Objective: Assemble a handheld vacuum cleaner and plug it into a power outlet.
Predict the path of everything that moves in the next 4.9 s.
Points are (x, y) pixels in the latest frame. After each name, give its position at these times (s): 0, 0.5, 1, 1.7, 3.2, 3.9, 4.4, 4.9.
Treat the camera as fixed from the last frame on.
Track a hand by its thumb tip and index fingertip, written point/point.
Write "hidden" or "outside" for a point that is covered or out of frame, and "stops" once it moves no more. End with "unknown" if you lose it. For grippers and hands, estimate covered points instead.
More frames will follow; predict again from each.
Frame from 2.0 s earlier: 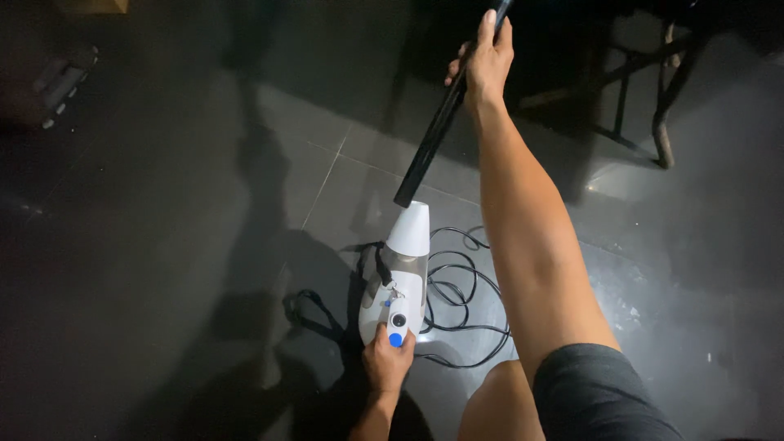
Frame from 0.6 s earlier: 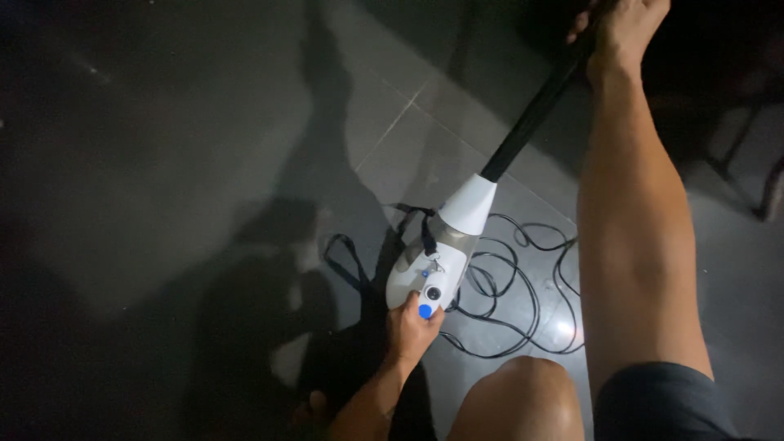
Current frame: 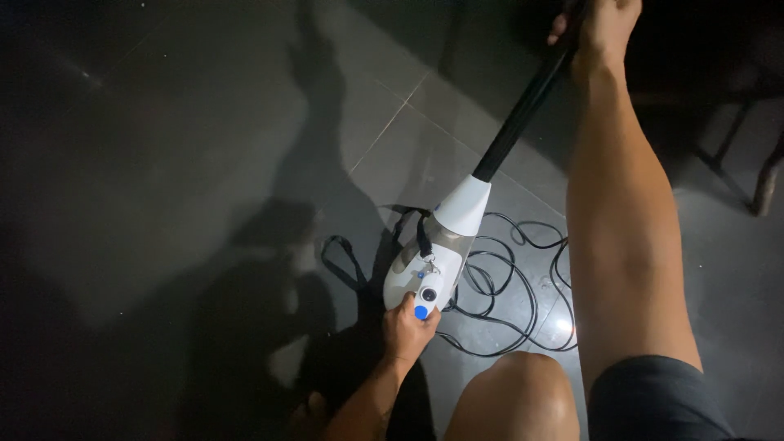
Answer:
black vacuum extension tube: (566, 47) (538, 53) (538, 46) outside outside outside outside outside
left hand: (432, 304)/(419, 305) (440, 305)/(428, 304) (439, 306)/(434, 303) (460, 299)/(456, 299) (447, 291)/(438, 293) stops
right hand: outside (528, 27)/(532, 42) (522, 37)/(528, 39) (506, 42)/(516, 51) (530, 48)/(530, 59) (514, 53)/(525, 66) (510, 50)/(521, 64) (508, 60)/(523, 70)

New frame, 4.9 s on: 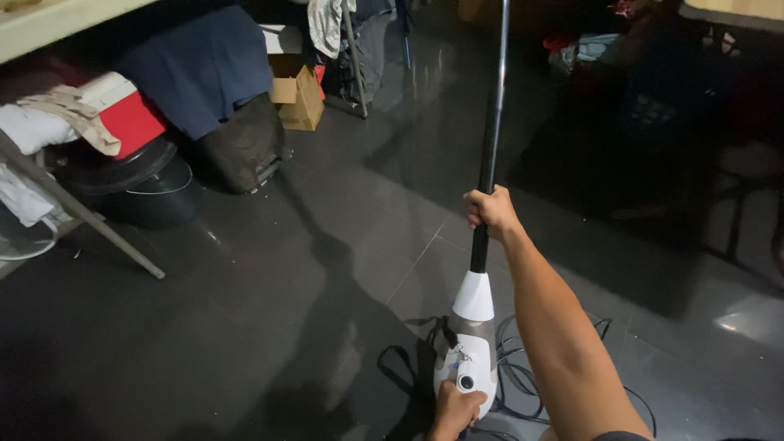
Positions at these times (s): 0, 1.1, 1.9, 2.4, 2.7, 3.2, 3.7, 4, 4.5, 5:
white and blue handheld vacuum: (468, 348) (460, 311) (471, 299) (509, 328) (514, 345) (522, 362) (531, 362) (528, 366) (531, 365) (555, 366)
black vacuum extension tube: (494, 125) (463, 108) (465, 117) (389, 159) (354, 159) (366, 182) (389, 197) (386, 200) (368, 204) (342, 239)
left hand: (481, 393)/(475, 403) (484, 349)/(483, 356) (497, 359)/(491, 342) (412, 198)/(408, 207) (403, 204)/(409, 218) (407, 218)/(410, 236) (421, 225)/(418, 241) (422, 234)/(419, 245) (400, 226)/(413, 237) (304, 206)/(310, 219)
right hand: (467, 194)/(479, 197) (459, 244)/(486, 238) (479, 317)/(494, 317) (522, 350)/(541, 346) (533, 374)/(547, 363) (532, 384)/(553, 398) (548, 392)/(562, 391) (545, 394)/(561, 392) (556, 391)/(572, 389) (585, 394)/(597, 388)

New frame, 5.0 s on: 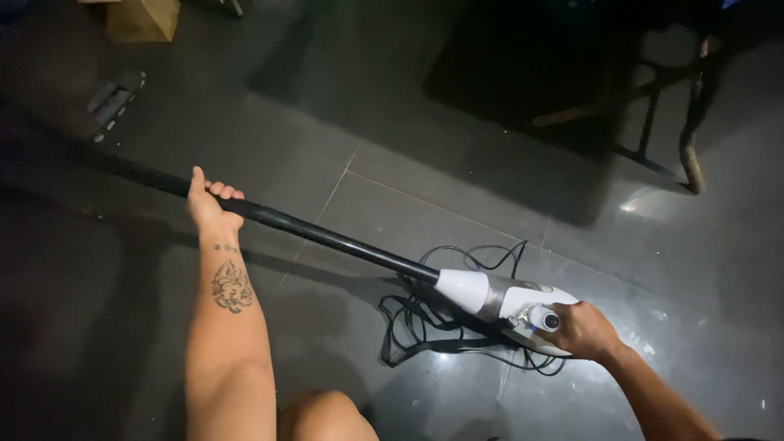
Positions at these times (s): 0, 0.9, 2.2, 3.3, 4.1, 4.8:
white and blue handheld vacuum: (508, 307) (516, 301) (507, 291) (511, 283) (515, 294) (520, 291)
black vacuum extension tube: (251, 211) (230, 223) (213, 211) (235, 210) (239, 209) (248, 212)
left hand: (193, 169)/(205, 186) (198, 189)/(199, 204) (187, 173)/(207, 196) (205, 173)/(218, 187) (194, 168)/(209, 189) (221, 182)/(222, 196)
right hand: (537, 333)/(549, 324) (538, 330)/(549, 314) (522, 308)/(538, 302) (532, 311)/(554, 301) (535, 316)/(557, 311) (542, 318)/(562, 309)

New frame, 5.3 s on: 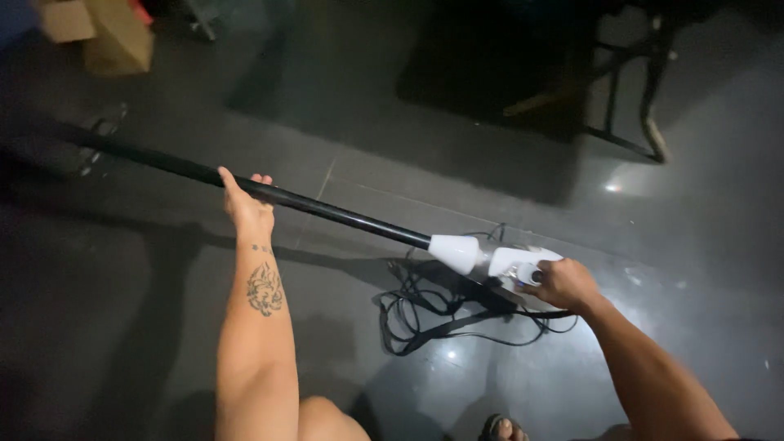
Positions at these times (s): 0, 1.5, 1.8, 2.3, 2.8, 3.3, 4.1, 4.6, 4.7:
white and blue handheld vacuum: (502, 268) (398, 258) (395, 259) (392, 259) (386, 265) (381, 259) (360, 259) stops
black vacuum extension tube: (247, 187) (400, 101) (387, 104) (380, 101) (390, 107) (411, 114) (389, 128) stops
black power cord with plug: (447, 309) (447, 309) (447, 309) (447, 309) (447, 309) (495, 272) (502, 271) (498, 266) (499, 264)
left hand: (221, 170)/(235, 175) (393, 247)/(395, 259) (390, 251)/(393, 259) (390, 256)/(389, 264) (378, 268)/(367, 272) (363, 261)/(355, 261) (341, 260)/(334, 261) (344, 268)/(337, 269) (344, 267)/(338, 269)
right hand: (521, 290)/(545, 283) (386, 255)/(397, 263) (384, 260)/(394, 266) (383, 265)/(384, 269) (521, 270)/(522, 268) (473, 323)/(471, 306) (511, 328)/(504, 317) (564, 263)/(563, 259) (563, 264)/(559, 256)

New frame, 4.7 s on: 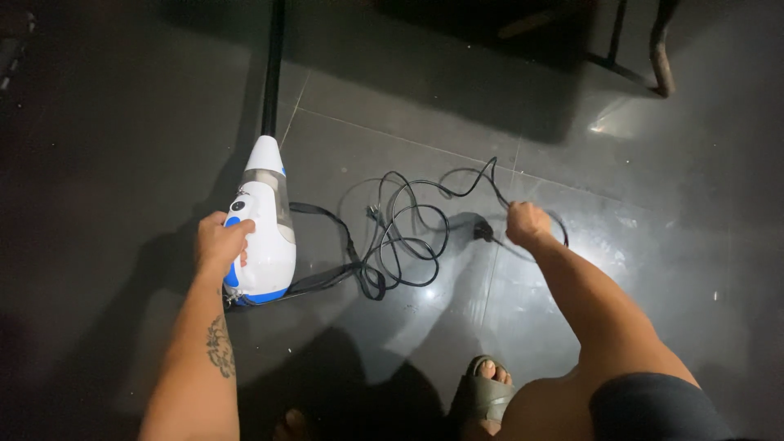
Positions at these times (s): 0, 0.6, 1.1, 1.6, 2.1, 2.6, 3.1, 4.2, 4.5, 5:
white and blue handheld vacuum: (260, 227) (265, 227) (273, 227) (290, 266) stops
black vacuum extension tube: (274, 59) (269, 55) (268, 52) (270, 37) stops
black power cord with plug: (435, 224) (435, 226) (434, 222) (429, 219) (581, 376) hidden hidden hidden hidden hidden
left hand: (251, 227)/(245, 228) (256, 231)/(248, 232) (271, 231)/(259, 231) (346, 207)/(328, 196) outside outside unknown
right hand: (515, 222)/(513, 213) (409, 300)/(403, 291) (398, 252)/(397, 259) (430, 131)/(419, 146) (596, 203)/(580, 207) unknown

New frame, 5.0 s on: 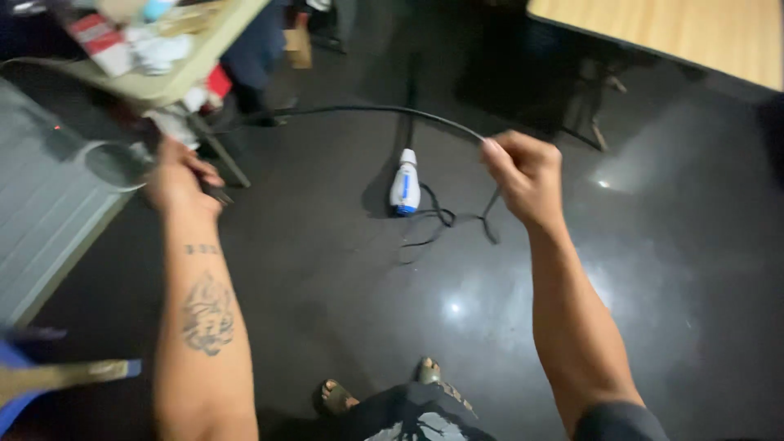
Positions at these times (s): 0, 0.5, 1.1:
black power cord with plug: (410, 113) (344, 243) (287, 305)
left hand: (164, 133)/(179, 153) (210, 226)/(215, 231) (168, 247)/(170, 252)
right hand: (504, 146)/(502, 164) (392, 215)/(397, 204) (157, 262)/(131, 237)

